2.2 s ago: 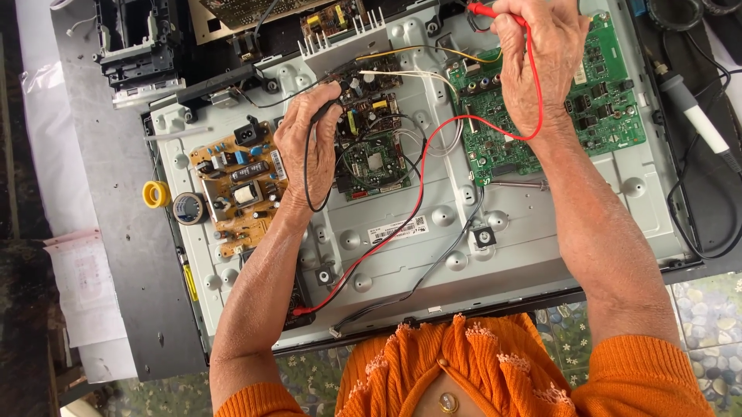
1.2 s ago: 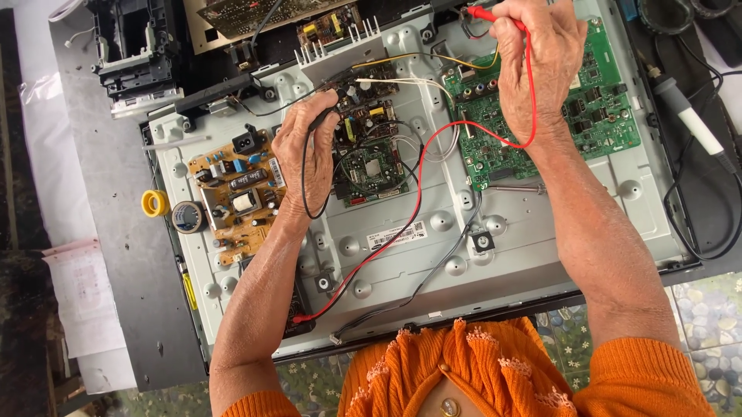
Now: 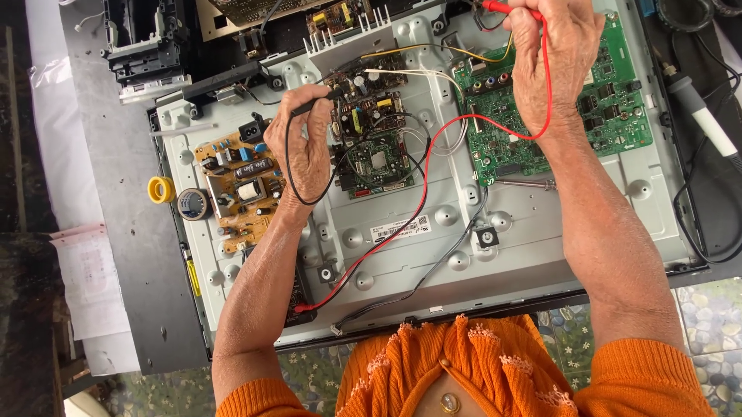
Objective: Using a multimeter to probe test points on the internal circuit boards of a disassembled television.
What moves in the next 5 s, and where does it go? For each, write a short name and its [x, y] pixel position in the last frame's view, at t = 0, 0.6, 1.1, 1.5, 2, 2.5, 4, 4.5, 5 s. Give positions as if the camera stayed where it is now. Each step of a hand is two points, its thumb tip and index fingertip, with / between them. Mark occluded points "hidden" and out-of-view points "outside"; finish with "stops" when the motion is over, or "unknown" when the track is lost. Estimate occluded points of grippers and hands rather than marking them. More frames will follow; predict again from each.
red multimeter probe: [501, 7] [495, 12] [495, 10] [497, 8] [493, 9] [493, 10] [502, 1] [425, 110] [421, 119]
left hand: [323, 106]/[329, 96] [307, 107]/[318, 103] [325, 104]/[329, 96] [323, 104]/[326, 95] [320, 104]/[323, 94] [321, 105]/[326, 96] [320, 104]/[325, 95] [320, 106]/[324, 95] [316, 99]/[324, 94]
right hand: [522, 16]/[511, 22] [517, 13]/[505, 18] [517, 13]/[505, 18] [517, 13]/[505, 18] [516, 15]/[503, 16] [512, 15]/[499, 13] [527, 9]/[513, 12] [438, 95]/[432, 107] [426, 106]/[429, 120]

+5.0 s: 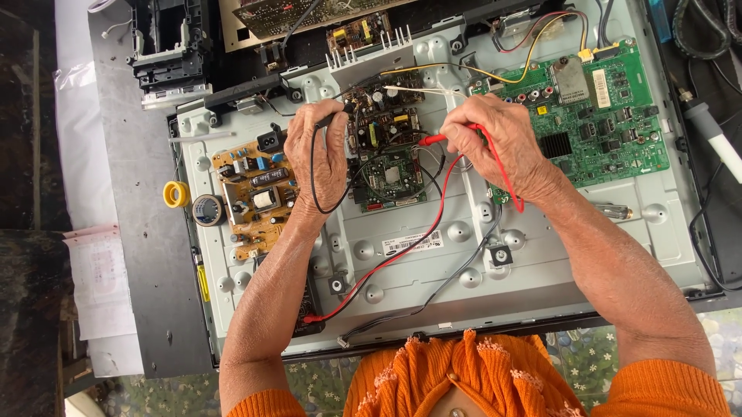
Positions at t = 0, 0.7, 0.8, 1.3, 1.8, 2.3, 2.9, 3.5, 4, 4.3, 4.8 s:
red multimeter probe: [439, 137] [447, 125] [443, 129] [437, 133] [441, 137] [421, 142] [410, 144] [406, 138] [417, 149] [432, 139] [435, 144]
right hand: [444, 125]/[447, 138] [446, 117]/[446, 120] [440, 122]/[443, 126] [435, 130]/[437, 133] [435, 130]/[438, 135] [418, 147]/[411, 143] [416, 154]/[403, 144] [415, 153]/[402, 141] [414, 154]/[409, 146] [426, 138]/[421, 136] [423, 138]/[422, 141]

